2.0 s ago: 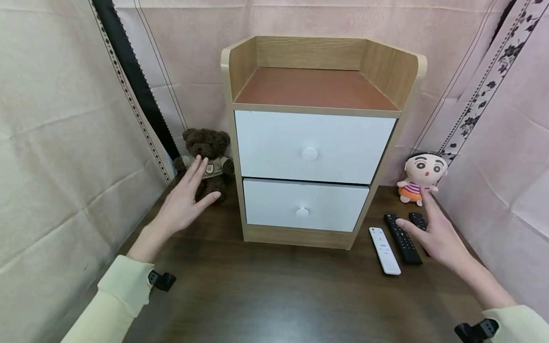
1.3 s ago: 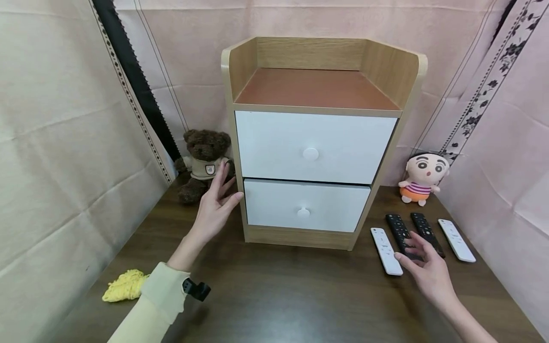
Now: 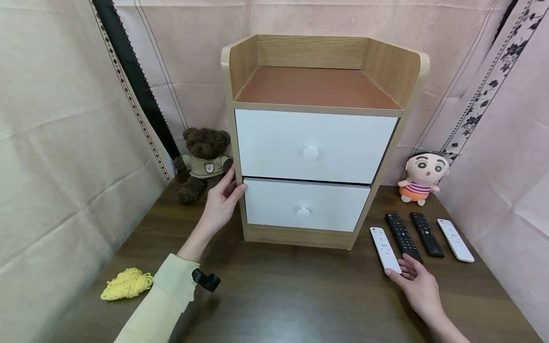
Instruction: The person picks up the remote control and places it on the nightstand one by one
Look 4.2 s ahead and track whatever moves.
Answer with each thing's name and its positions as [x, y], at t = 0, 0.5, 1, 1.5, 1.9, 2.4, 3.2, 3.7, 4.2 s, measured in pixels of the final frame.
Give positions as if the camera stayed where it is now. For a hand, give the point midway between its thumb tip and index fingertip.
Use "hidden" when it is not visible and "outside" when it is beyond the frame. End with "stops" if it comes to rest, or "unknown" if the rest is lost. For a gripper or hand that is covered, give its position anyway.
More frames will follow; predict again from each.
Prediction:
white remote control: [385, 250] [385, 250] [380, 247] [384, 249] [393, 248] [403, 235] [433, 200] [438, 183] [424, 160]
right hand: [393, 261] [390, 262] [391, 263] [393, 265] [403, 264] [416, 252] [450, 226] [457, 212] [447, 193]

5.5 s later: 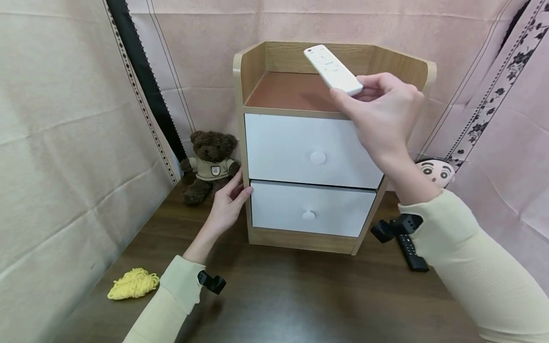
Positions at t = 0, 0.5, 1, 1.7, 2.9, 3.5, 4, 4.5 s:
white remote control: [333, 70] [305, 71] [289, 78] [287, 88] [281, 90] stops
right hand: [342, 85] [310, 84] [292, 89] [287, 100] [390, 93] [458, 168] [427, 237] [425, 258]

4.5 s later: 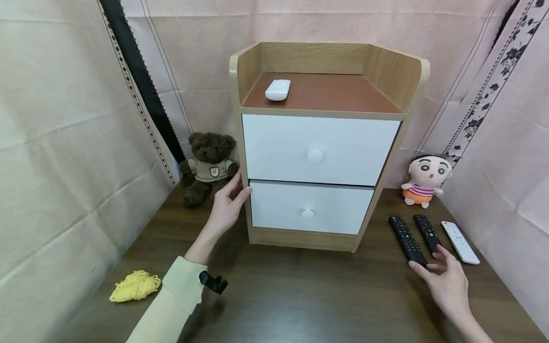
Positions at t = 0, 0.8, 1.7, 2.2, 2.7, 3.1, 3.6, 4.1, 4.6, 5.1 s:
black remote control with many buttons: [407, 240] [407, 240] [409, 241] [409, 241] [411, 240] [410, 242] [410, 242] [418, 244] [432, 228] [438, 216]
right hand: [424, 254] [424, 256] [416, 258] [418, 260] [423, 260] [420, 260] [418, 261] [428, 258] [444, 249] [451, 237]

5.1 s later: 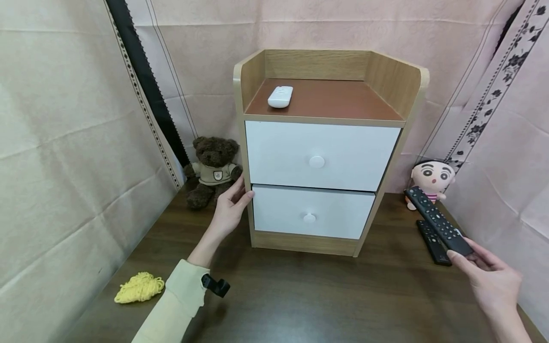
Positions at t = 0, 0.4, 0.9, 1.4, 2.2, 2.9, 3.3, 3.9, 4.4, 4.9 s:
black remote control with many buttons: [439, 222] [443, 211] [450, 193] [443, 168] [384, 106] [348, 79] [327, 84] [324, 93] [319, 95] [313, 98]
right hand: [452, 243] [461, 236] [466, 223] [456, 201] [403, 137] [359, 100] [334, 96] [320, 100] [311, 99] [311, 100]

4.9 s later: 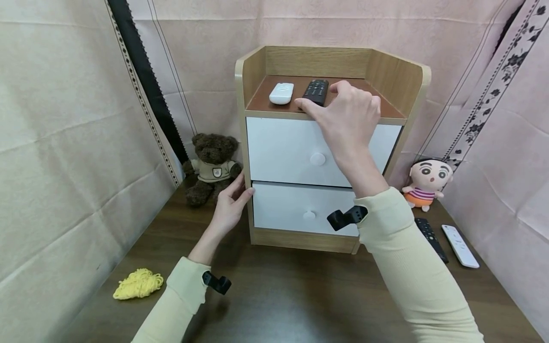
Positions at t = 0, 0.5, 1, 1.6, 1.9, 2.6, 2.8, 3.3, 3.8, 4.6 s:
right hand: [312, 97] [359, 89] [453, 114] [488, 197] [471, 223] [458, 244] [452, 248] [443, 249] [440, 253] [440, 256]

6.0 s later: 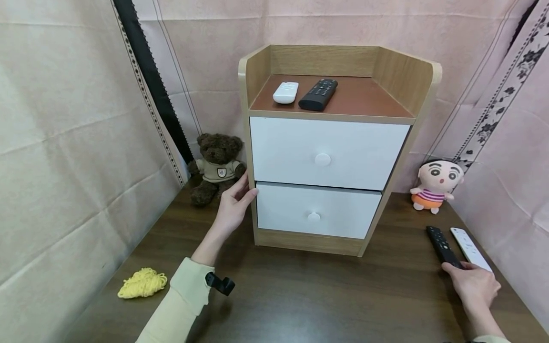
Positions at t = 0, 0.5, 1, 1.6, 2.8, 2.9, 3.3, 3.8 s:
slim black remote control with green button: [443, 249] [456, 248] [471, 230] [461, 208] [465, 176] [467, 174] [452, 159] [422, 130]
right hand: [450, 265] [466, 257] [483, 247] [479, 230] [486, 204] [486, 200] [474, 190] [443, 161]

